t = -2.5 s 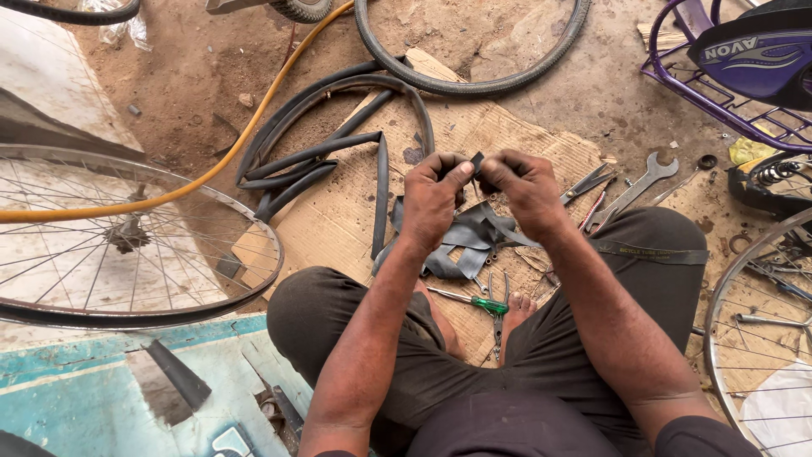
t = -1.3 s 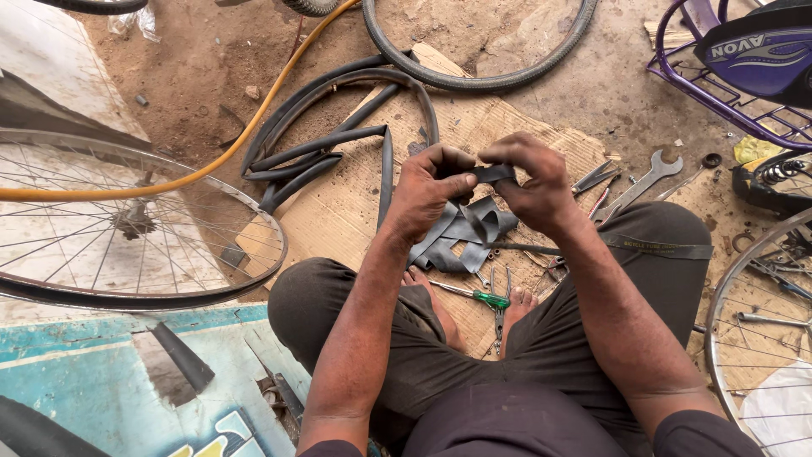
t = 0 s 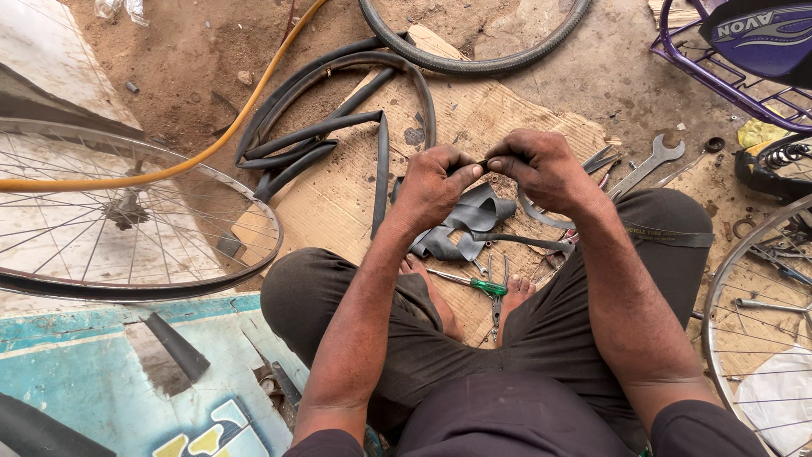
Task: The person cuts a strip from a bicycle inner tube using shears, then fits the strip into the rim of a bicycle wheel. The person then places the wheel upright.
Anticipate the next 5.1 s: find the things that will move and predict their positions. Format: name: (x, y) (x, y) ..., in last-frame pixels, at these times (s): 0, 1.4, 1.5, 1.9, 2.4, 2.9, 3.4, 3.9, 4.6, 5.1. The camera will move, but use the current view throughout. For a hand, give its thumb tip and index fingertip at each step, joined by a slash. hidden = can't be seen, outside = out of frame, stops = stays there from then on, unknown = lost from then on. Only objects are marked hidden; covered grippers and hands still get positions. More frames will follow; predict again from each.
black rubber strip cut from inner tube: (533, 213) (585, 97) (588, 89) (512, 87) (512, 151) (543, 151) (562, 174) (548, 197) (541, 136) (528, 148)
spoked bicycle wheel without tire: (124, 209) (123, 206) (123, 206) (138, 203) (182, 194) (338, 154) (395, 148) (382, 174) (364, 190) (378, 181)
old rusty brown rim tape: (127, 291) (198, 261) (201, 259) (215, 225) (81, 180) (375, 102) (443, 108) (381, 130) (384, 128) (387, 82)

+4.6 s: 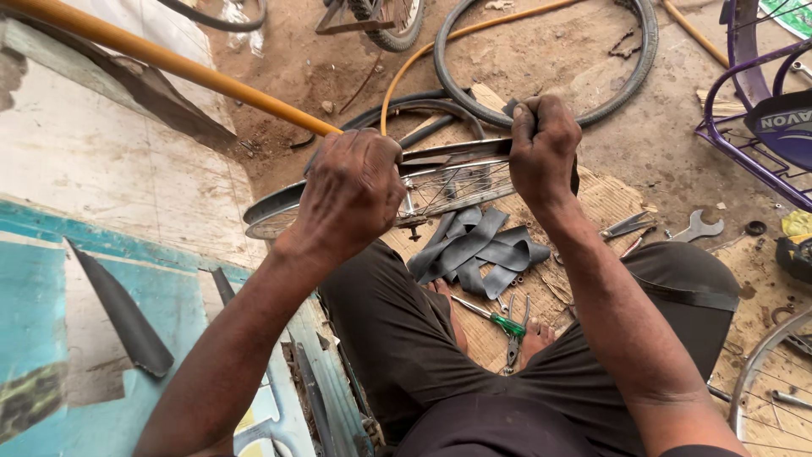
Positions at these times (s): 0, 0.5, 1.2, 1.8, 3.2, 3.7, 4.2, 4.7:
black rubber strip cut from inner tube: (574, 180) (560, 189) (569, 179) (570, 125) (760, 312) (739, 352) (694, 198) (593, 172)
spoked bicycle wheel without tire: (412, 197) (425, 190) (407, 191) (418, 204) (377, 171) (384, 156) (455, 161) (480, 148)
old rusty brown rim tape: (438, 152) (447, 115) (443, 223) (532, 207) (604, 216) (498, 250) stops
left hand: (388, 168)/(386, 162) (418, 140)/(420, 139) (445, 219)/(429, 210) (408, 222)/(398, 202) (284, 109)/(264, 109) (314, 118)/(304, 102) (447, 134)/(437, 101) (444, 152)/(468, 126)
right hand: (520, 107)/(524, 120) (486, 117)/(493, 132) (508, 111)/(508, 124) (589, 129)/(583, 135) outside (779, 381)/(766, 378) outside (608, 28)/(603, 42)

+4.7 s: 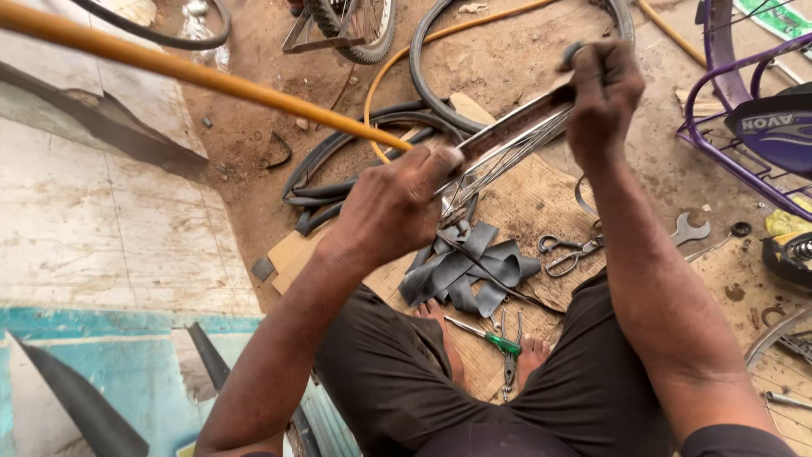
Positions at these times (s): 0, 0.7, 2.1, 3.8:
black rubber strip cut from inner tube: (581, 193) (561, 202) (632, 195) (678, 203)
spoked bicycle wheel without tire: (463, 178) (453, 192) (544, 142) (607, 141)
old rusty brown rim tape: (488, 273) (488, 273) (468, 259) (464, 281)
left hand: (426, 187)/(450, 160) (417, 189)/(448, 173) (48, 195)/(46, 203) (335, 257)/(315, 246)
right hand: (588, 46)/(584, 61) (577, 56)/(570, 69) (772, 75)/(763, 74) outside

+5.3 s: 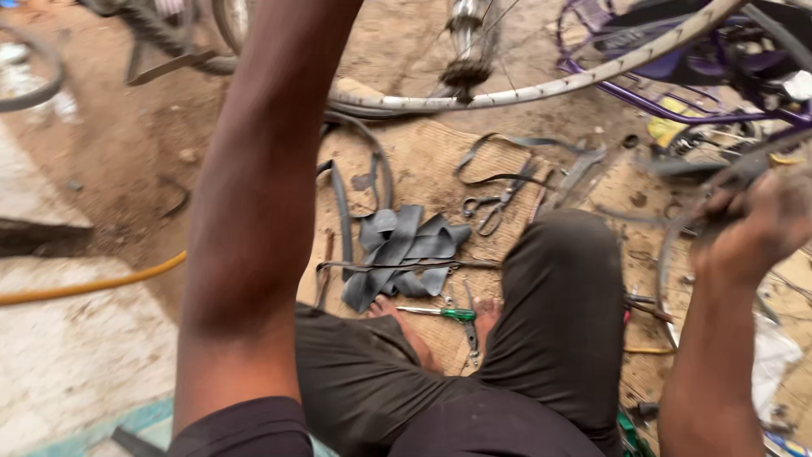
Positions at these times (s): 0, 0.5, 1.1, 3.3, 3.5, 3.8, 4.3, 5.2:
black rubber strip cut from inner tube: (584, 171) (573, 237) (567, 244) (623, 277) (636, 224) (496, 217) (438, 257) (447, 316)
spoked bicycle wheel without tire: hidden hidden hidden (472, 68) (402, 117) (336, 165) (329, 191) (373, 236)
right hand: (763, 180)/(750, 202) (643, 270)/(638, 268) (614, 270)/(604, 269) (689, 307)/(679, 300) (709, 250)/(699, 252) (517, 272)/(512, 267) (430, 335)/(431, 325) (454, 343)/(454, 336)

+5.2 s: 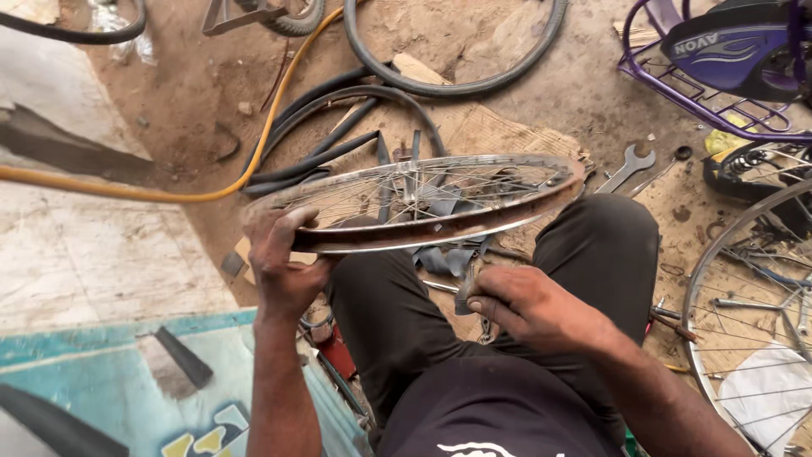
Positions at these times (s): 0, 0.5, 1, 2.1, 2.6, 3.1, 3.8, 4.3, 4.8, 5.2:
black rubber strip cut from inner tube: (469, 282) (468, 271) (427, 229) (418, 201) (418, 173) (409, 169) (448, 114) (462, 85) (415, 40) (509, 122)
spoked bicycle wheel without tire: (411, 197) (407, 199) (400, 196) (392, 180) (391, 162) (397, 159) (444, 140) (463, 126) (474, 110) (488, 90)
left hand: (339, 241)/(308, 209) (445, 290)/(454, 276) (399, 226)/(381, 228) (396, 200)/(362, 188) (398, 174)/(362, 159) (344, 148)/(318, 183) (277, 161)/(297, 186) (301, 152)/(313, 175) (319, 158)/(345, 169) (283, 125)/(309, 143)
right hand: (472, 307)/(473, 302) (488, 271)/(491, 268) (466, 223)/(477, 227) (464, 194)/(473, 199) (460, 182)/(450, 168) (485, 166)/(490, 172) (633, 67)/(651, 79) (648, 65)/(666, 45) (651, 37)/(659, 22) (663, 10)/outside

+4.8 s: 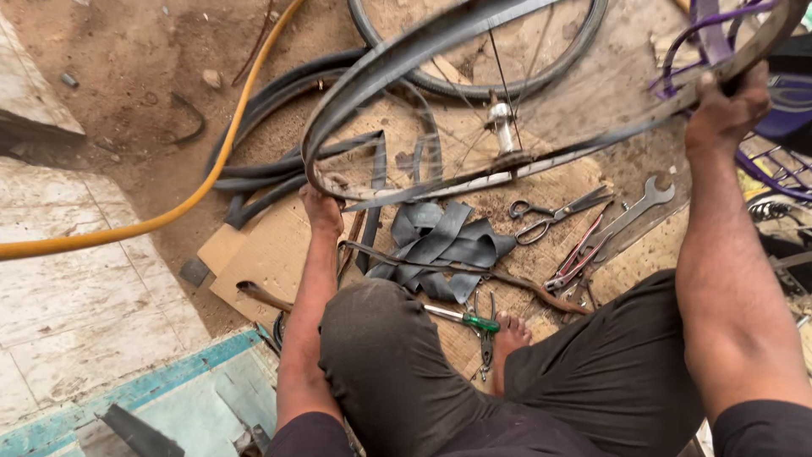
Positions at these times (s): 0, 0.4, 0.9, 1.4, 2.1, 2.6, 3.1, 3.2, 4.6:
black rubber strip cut from inner tube: (444, 32) (551, 154) (357, 196) (367, 222) (368, 228) (393, 269) (390, 328) (404, 320) (482, 227)
spoked bicycle wheel without tire: (504, 127) (533, 113) (441, 196) (423, 204) (429, 226) (418, 241) (439, 227) (444, 227) (453, 213)
left hand: (311, 161)/(339, 173) (278, 130)/(308, 153) (109, 45)/(107, 39) (120, 171)/(98, 166) (124, 196)/(109, 193) (189, 307)/(176, 268) outside outside outside
right hand: (710, 70)/(724, 56) (729, 42)/(747, 24) (517, 213)/(517, 206) (548, 189)/(547, 194) (534, 211)/(538, 214) (519, 218)/(522, 223) (511, 222)/(513, 228) (508, 223)/(509, 230) (482, 325)/(481, 340)

